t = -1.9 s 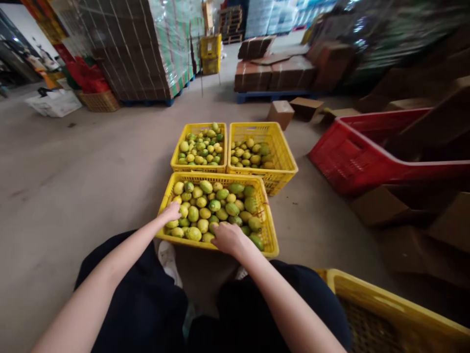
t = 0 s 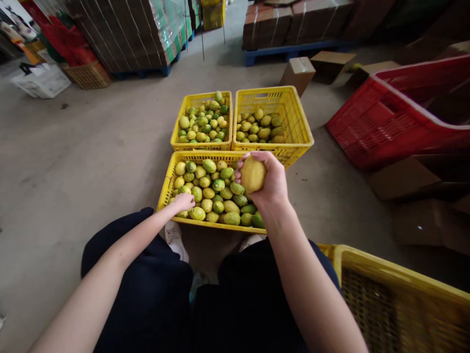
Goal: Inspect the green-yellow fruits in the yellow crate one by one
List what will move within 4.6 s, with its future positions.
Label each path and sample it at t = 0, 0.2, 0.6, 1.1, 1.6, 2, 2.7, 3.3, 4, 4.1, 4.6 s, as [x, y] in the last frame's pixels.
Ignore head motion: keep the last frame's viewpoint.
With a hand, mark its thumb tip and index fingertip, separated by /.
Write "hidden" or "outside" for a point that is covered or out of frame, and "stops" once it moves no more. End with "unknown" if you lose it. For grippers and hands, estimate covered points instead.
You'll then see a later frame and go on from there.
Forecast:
smooth yellow lemon: [253, 175] [254, 174] [247, 171] [229, 177] [229, 175] [228, 183] [205, 181] [202, 181] [218, 179] [217, 176] [220, 172]
large mottled yellow-green lemon: [197, 214] [198, 213] [200, 186] [206, 170] [209, 185] [196, 180] [186, 174] [182, 174] [188, 167] stops
left hand: [195, 205]/[192, 206] [204, 217]/[197, 211] [206, 194]/[196, 187] [218, 178]/[206, 161] [207, 164]/[215, 171] [189, 159]/[199, 167] [180, 154]/[186, 160] [179, 153]/[181, 163] [176, 156]/[183, 156] [176, 154]/[185, 156] [181, 152]/[194, 150]
right hand: [251, 152]/[245, 158] [252, 150]/[247, 159] [243, 148]/[240, 158] [224, 158]/[224, 161] [224, 153]/[225, 161] [231, 162]/[220, 169] [218, 164]/[200, 170] [212, 164]/[198, 171] [224, 165]/[217, 167] [222, 163]/[216, 167] [224, 157]/[216, 158]

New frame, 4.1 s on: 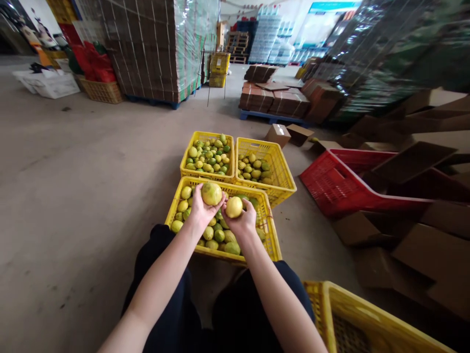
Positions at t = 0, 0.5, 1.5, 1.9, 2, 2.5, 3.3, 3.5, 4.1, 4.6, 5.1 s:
smooth yellow lemon: [234, 207] [239, 204] [220, 195] [212, 192] [210, 191] [210, 192] [214, 194] [215, 193] [219, 193] [216, 193] [220, 200]
large mottled yellow-green lemon: [211, 194] [216, 195] [220, 207] [215, 206] [217, 208] [230, 197] [232, 197] [232, 197] [236, 195] [242, 192] [237, 195]
left hand: [204, 181]/[211, 185] [210, 182]/[221, 182] [215, 192]/[219, 193] [205, 184]/[213, 185] [202, 184]/[209, 184] [201, 179]/[214, 186] [207, 181]/[220, 189] [209, 180]/[221, 188] [236, 198]/[228, 186] [233, 201]/[220, 188] [228, 208]/[220, 196]
right hand: [240, 196]/[234, 198] [243, 192]/[238, 192] [234, 193]/[224, 184] [203, 217]/[212, 192] [205, 214]/[216, 191] [217, 203]/[234, 182] [221, 201]/[237, 184] [221, 201]/[237, 184] [229, 198]/[239, 182] [230, 196]/[246, 184] [234, 188]/[239, 188]

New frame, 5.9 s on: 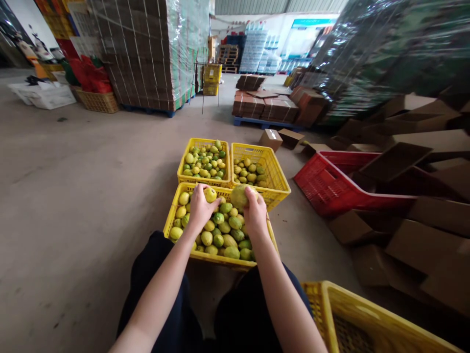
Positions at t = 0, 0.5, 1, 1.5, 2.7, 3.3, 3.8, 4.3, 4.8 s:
smooth yellow lemon: [210, 195] [208, 196] [208, 191] [217, 187] [206, 193] [206, 185] [209, 189] [217, 188] [215, 184]
large mottled yellow-green lemon: [242, 197] [222, 200] [247, 192] [237, 193] [234, 201] [233, 194] [233, 192] [241, 187] [241, 187]
left hand: [218, 199]/[209, 190] [212, 199]/[210, 194] [220, 192]/[211, 183] [211, 181]/[212, 183] [200, 186]/[214, 190] [216, 186]/[204, 177] [219, 192]/[208, 177] [221, 190]/[216, 186] [207, 184]/[208, 182]
right hand: [245, 187]/[242, 190] [210, 204]/[226, 190] [249, 186]/[256, 189] [246, 189]/[241, 188] [240, 193]/[229, 195] [237, 192]/[240, 189] [224, 198]/[241, 188] [246, 188]/[245, 187] [252, 187]/[246, 186]

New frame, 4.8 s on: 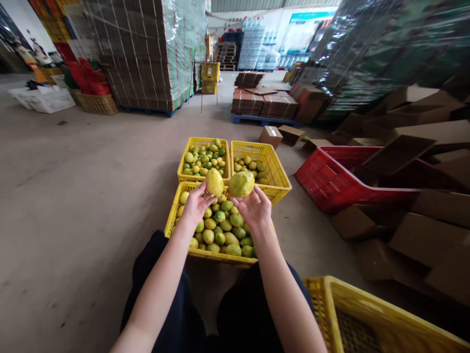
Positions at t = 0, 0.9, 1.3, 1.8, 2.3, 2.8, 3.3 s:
smooth yellow lemon: [214, 182] [212, 183] [207, 186] [205, 189] [211, 186] [213, 187] [215, 186]
large mottled yellow-green lemon: [241, 184] [239, 186] [234, 185] [241, 193] [236, 195] [240, 191] [238, 190]
left hand: [207, 183]/[208, 180] [206, 179]/[211, 177] [201, 181]/[210, 178] [197, 182]/[213, 182] [200, 181]/[212, 180] [222, 190]/[208, 182] [220, 188]/[212, 180]
right hand: [251, 184]/[246, 183] [247, 181]/[239, 182] [244, 184]/[240, 184] [249, 180]/[236, 186] [242, 182]/[233, 186] [229, 192]/[244, 182] [232, 191]/[243, 182]

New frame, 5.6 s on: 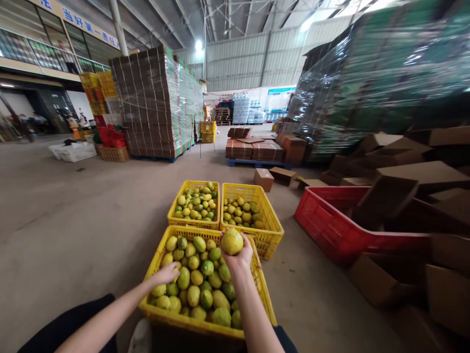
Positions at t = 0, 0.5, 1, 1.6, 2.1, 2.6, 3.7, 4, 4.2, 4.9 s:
large mottled yellow-green lemon: [232, 241] [206, 268] [228, 205] hidden hidden hidden hidden hidden hidden hidden
large oblong light-green lemon: hidden hidden [237, 266] [237, 266] [237, 266] hidden [270, 262] [261, 250] [250, 241] [214, 246]
bright green lemon: [202, 266] [202, 266] [202, 266] [202, 266] [202, 266] [202, 266] [207, 267] [205, 264] [204, 251] [178, 227]
left hand: [190, 269]/[182, 266] [164, 314]/[166, 312] [168, 319]/[171, 307] [167, 314]/[168, 306] [165, 314]/[166, 306] [177, 311]/[177, 304] [207, 278]/[204, 261] [207, 271]/[204, 257] [203, 258]/[202, 244] [170, 220]/[183, 219]
right hand: [238, 233]/[237, 231] [212, 258]/[210, 259] [241, 213]/[238, 214] [227, 275]/[231, 272] [233, 288]/[236, 283] unknown

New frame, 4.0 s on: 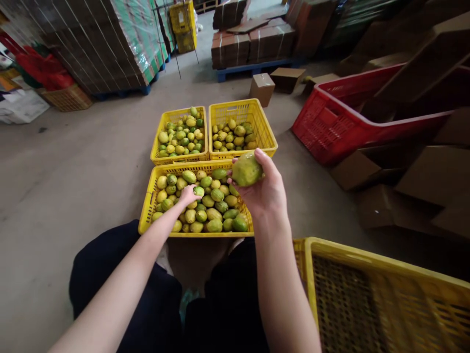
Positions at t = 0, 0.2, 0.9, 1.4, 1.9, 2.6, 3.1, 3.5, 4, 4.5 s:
large oblong light-green lemon: [247, 170] [234, 162] [194, 177] [198, 180] [190, 184] [187, 188] [202, 174] [205, 176] [204, 177] [202, 171]
bright green lemon: [198, 192] [192, 183] [151, 168] [151, 174] [151, 186] [152, 188] [170, 175] [172, 174] [172, 174] [164, 169]
left hand: [201, 197]/[197, 187] [192, 190]/[190, 177] [137, 163]/[154, 158] [138, 159]/[149, 160] [146, 171]/[160, 176] [148, 173]/[152, 178] [160, 169]/[170, 165] [163, 167]/[173, 164] [163, 168]/[175, 164] [154, 161]/[168, 161]
right hand: [253, 148]/[246, 155] [239, 148]/[234, 153] [188, 168]/[188, 170] [192, 162]/[189, 164] [185, 167]/[180, 170] [180, 172]/[176, 174] [198, 168]/[197, 165] [202, 165]/[198, 168] [201, 167]/[193, 170] [183, 169]/[205, 164]

